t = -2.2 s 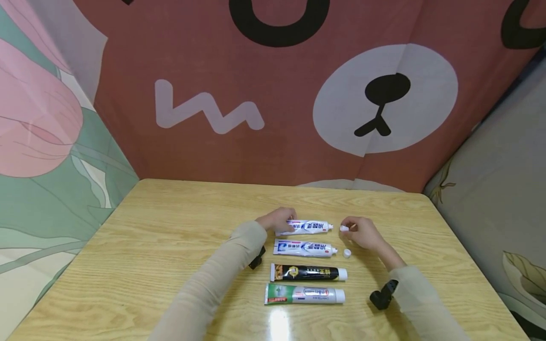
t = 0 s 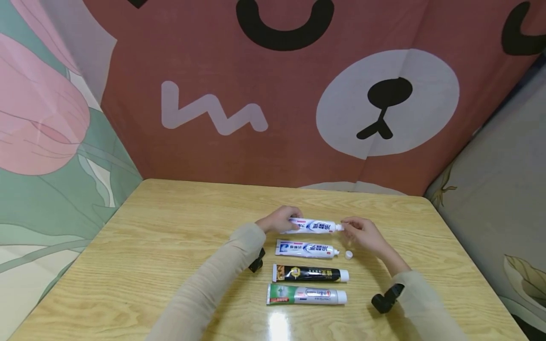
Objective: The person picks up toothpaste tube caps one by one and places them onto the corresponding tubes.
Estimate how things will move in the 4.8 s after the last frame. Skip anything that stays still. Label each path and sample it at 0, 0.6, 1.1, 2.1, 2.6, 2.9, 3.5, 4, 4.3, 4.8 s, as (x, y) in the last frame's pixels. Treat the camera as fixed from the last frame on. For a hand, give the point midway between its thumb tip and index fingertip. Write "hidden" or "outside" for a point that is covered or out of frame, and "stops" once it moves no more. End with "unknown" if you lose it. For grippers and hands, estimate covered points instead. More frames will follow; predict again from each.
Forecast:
left hand: (304, 225) (305, 225) (305, 226) (305, 226) (305, 225) (304, 226) (303, 227) (310, 237) (310, 246) (309, 251)
right hand: (345, 225) (346, 227) (345, 227) (345, 227) (344, 228) (342, 229) (346, 232) (347, 245) (344, 252) (344, 254)

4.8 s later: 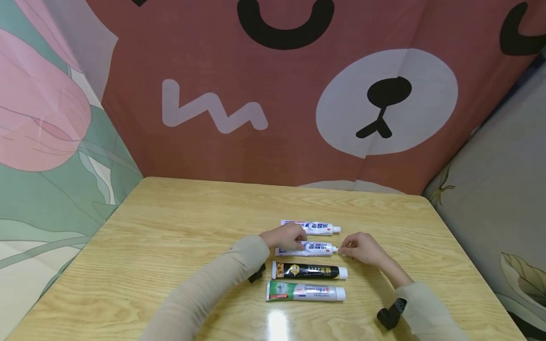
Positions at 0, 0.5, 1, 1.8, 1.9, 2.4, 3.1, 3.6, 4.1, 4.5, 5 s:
white and blue toothpaste tube: (305, 248) (306, 248) (306, 243) (307, 239) stops
small white toothpaste cap: (341, 250) (340, 242) (336, 238) (340, 235) stops
left hand: (308, 249) (308, 249) (308, 243) (310, 238) stops
right hand: (343, 251) (341, 242) (338, 238) (343, 235) (343, 235) (344, 236) (344, 237) (341, 239) (344, 238) stops

